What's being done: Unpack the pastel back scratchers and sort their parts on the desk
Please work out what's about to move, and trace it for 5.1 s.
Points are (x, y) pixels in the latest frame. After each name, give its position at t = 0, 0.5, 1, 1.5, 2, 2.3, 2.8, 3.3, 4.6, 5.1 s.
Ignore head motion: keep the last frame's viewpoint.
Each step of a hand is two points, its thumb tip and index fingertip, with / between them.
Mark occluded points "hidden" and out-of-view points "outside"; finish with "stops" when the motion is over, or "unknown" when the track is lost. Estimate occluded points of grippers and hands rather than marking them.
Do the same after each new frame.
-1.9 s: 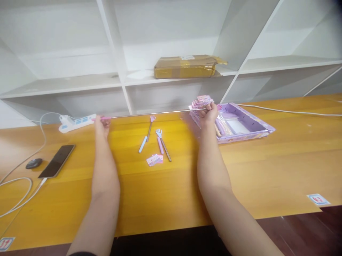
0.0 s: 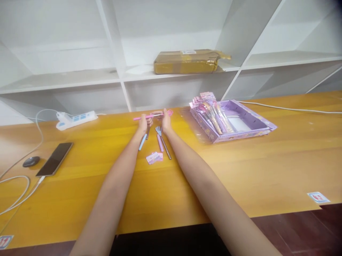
pink telescopic back scratcher: (153, 116) (150, 117) (149, 117) (147, 108) (155, 106) (156, 107) (155, 108) (156, 108) (150, 117) (149, 113)
left hand: (147, 108)/(144, 120) (150, 110)/(145, 121) (149, 111)/(144, 120) (116, 105)/(111, 113) (99, 102)/(99, 113) (97, 101)/(99, 112) (95, 104)/(97, 115) (122, 103)/(122, 116) (144, 110)/(140, 121) (138, 107)/(134, 118)

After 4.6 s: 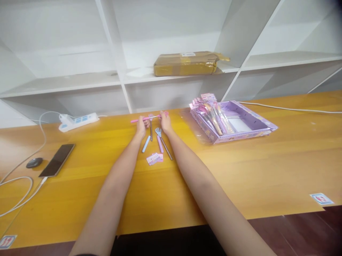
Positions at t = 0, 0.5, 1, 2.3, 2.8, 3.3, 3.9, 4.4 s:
pink telescopic back scratcher: (150, 118) (150, 114) (158, 109) (161, 109) (148, 118) (158, 114) (157, 109) (149, 111)
left hand: (144, 112)/(141, 123) (138, 109)/(134, 119) (99, 109)/(97, 117) (103, 108)/(105, 118) (139, 111)/(140, 122) (145, 112)/(145, 120) (152, 117)/(153, 119) (153, 120)/(153, 118)
right hand: (160, 107)/(161, 117) (166, 101)/(167, 113) (228, 90)/(217, 100) unknown

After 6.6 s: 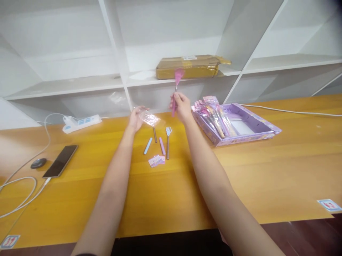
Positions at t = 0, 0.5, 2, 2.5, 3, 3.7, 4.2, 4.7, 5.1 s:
pink telescopic back scratcher: (176, 91) (166, 107) (163, 107) (161, 106) (158, 105) (149, 104) (143, 104) (140, 103) (133, 103)
clear plastic sleeve: (136, 110) (124, 104) (137, 104) (138, 104) (144, 103) (136, 102) (127, 102) stops
left hand: (141, 108)/(143, 108) (123, 98)/(129, 97) (143, 99)/(143, 98) (146, 98)/(146, 98) (151, 102)/(153, 102) (147, 99)/(149, 100) (147, 100)/(150, 101) (148, 99)/(150, 100) (153, 101)/(154, 102)
right hand: (172, 90)/(169, 99) (164, 107)/(166, 111) (161, 107)/(164, 110) (158, 107)/(162, 108) (157, 109)/(159, 102) (164, 109)/(168, 112) (162, 110)/(163, 110) (160, 108)/(162, 106) (152, 108)/(155, 108)

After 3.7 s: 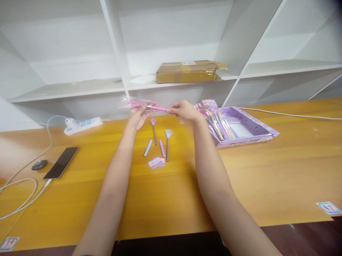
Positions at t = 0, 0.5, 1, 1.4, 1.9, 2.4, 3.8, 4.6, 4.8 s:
pink telescopic back scratcher: (150, 107) (144, 107) (141, 106) (134, 105) (132, 106) (132, 106) (142, 105) stops
clear plastic sleeve: (137, 105) (129, 105) (129, 104) (129, 104) (128, 105) (128, 106) (138, 103) stops
left hand: (148, 103)/(150, 103) (148, 103)/(151, 104) (149, 102)/(151, 103) (153, 104)/(155, 105) (152, 104)/(154, 104) (151, 103)/(153, 103) (158, 111)/(156, 115) (159, 120)/(158, 118) (160, 121)/(159, 120)
right hand: (164, 112)/(168, 114) (163, 113)/(164, 112) (160, 111)/(162, 109) (153, 110)/(155, 110) (153, 108)/(155, 108) (153, 107)/(155, 106) (156, 112)/(156, 112) (157, 106)/(160, 106) (157, 114)/(161, 113)

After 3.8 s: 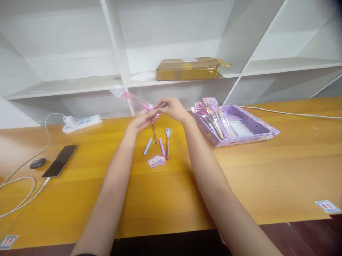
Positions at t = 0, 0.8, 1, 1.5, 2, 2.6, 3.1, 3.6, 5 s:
pink telescopic back scratcher: (142, 103) (141, 105) (142, 106) (144, 104) (145, 104) (152, 114) (153, 133) (140, 150) (150, 191)
clear plastic sleeve: (137, 101) (137, 102) (138, 103) (140, 101) (143, 101) (151, 111) (152, 131) (139, 148) (150, 195)
purple paper label card: (155, 161) (155, 161) (155, 161) (155, 161) (155, 161) (155, 161) (155, 161) (152, 166) (172, 210)
left hand: (158, 109)/(156, 113) (159, 118)/(158, 116) (160, 119)/(159, 118) (162, 116)/(161, 117) (163, 122)/(160, 118) (160, 134)/(159, 134) (150, 111)/(148, 114) (143, 115)/(138, 119) (146, 147)/(142, 146)
right hand: (156, 110)/(156, 110) (157, 103)/(160, 104) (157, 112)/(161, 111) (157, 112)/(163, 113) (159, 117)/(162, 117) (154, 113)/(158, 116) (146, 130)/(151, 128) (149, 167)/(149, 156) (176, 210)/(175, 219)

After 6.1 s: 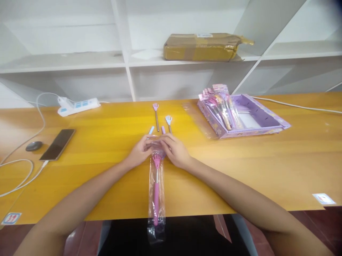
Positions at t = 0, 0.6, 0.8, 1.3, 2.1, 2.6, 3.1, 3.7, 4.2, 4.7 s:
right hand: (162, 143)/(155, 142) (162, 140)/(164, 140) (163, 139)/(163, 139) (163, 138)/(164, 138) (164, 142)/(159, 140) (163, 145)/(157, 142) (160, 150)/(153, 143) (161, 151)/(152, 142) (162, 152)/(152, 146) (161, 154)/(153, 147)

